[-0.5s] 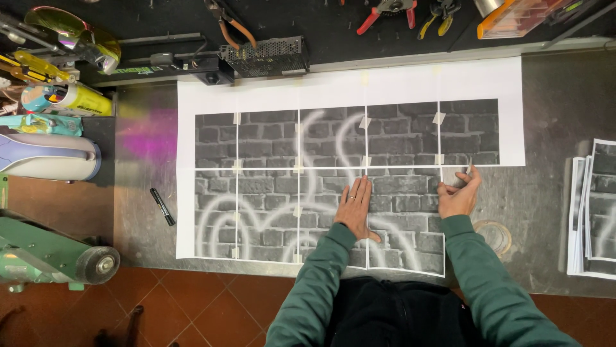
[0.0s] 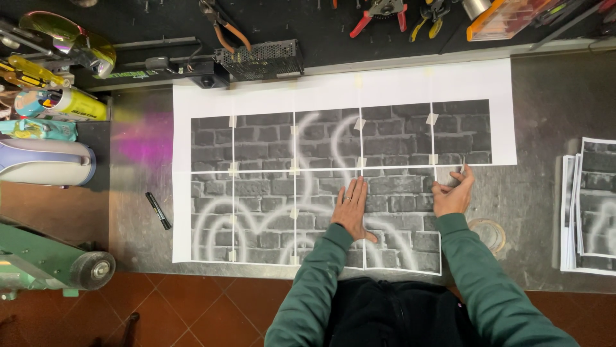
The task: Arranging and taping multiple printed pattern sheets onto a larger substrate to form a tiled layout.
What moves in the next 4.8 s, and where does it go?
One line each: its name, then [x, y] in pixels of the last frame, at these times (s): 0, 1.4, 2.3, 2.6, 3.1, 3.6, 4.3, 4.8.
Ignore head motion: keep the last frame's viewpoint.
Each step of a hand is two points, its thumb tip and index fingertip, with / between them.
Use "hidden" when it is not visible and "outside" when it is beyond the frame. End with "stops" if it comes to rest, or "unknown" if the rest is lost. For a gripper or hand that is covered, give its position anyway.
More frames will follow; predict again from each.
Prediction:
small piece of masking tape: [465, 160] [450, 199] [454, 164] [450, 163] [386, 172] [360, 170] [360, 166] [361, 166]
left hand: [376, 243]/[362, 182] [376, 216]/[360, 183] [377, 248]/[348, 221] [372, 256]/[353, 234] [365, 249]/[355, 240] [364, 249]/[356, 246] [359, 255]/[355, 256] [359, 254]/[356, 253]
right hand: [436, 185]/[466, 165] [433, 221]/[459, 199] [428, 191]/[458, 167] [426, 192]/[455, 168] [394, 193]/[392, 168] [360, 198]/[360, 170] [360, 198]/[364, 166] [360, 198]/[365, 165]

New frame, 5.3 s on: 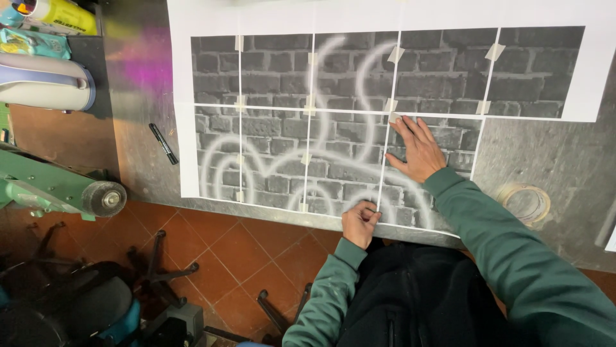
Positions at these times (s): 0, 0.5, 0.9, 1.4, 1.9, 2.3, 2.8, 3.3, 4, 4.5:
printed brick-pattern sheet: [428, 173] [427, 174] [429, 178] [430, 182] [430, 185] [434, 186] stops
small piece of masking tape: [394, 118] [393, 118] [397, 119] [474, 126] [424, 122] [399, 120] [394, 124] [393, 125] [398, 127] [401, 124]
left hand: [379, 214]/[375, 209] [378, 219]/[373, 192] [378, 223]/[397, 161] [383, 223]/[412, 159] [384, 220]/[416, 158] [384, 220]/[419, 159] [386, 219]/[419, 159] [386, 218]/[417, 158] [387, 219]/[418, 162] [388, 218]/[421, 158]
right hand: [388, 156]/[399, 119] [387, 156]/[398, 119] [399, 150]/[404, 121] [457, 155]/[483, 131] [433, 127]/[440, 116] [406, 120]/[410, 117] [393, 122]/[400, 121] [392, 123]/[411, 95] [397, 126]/[438, 90] [410, 116]/[451, 84]

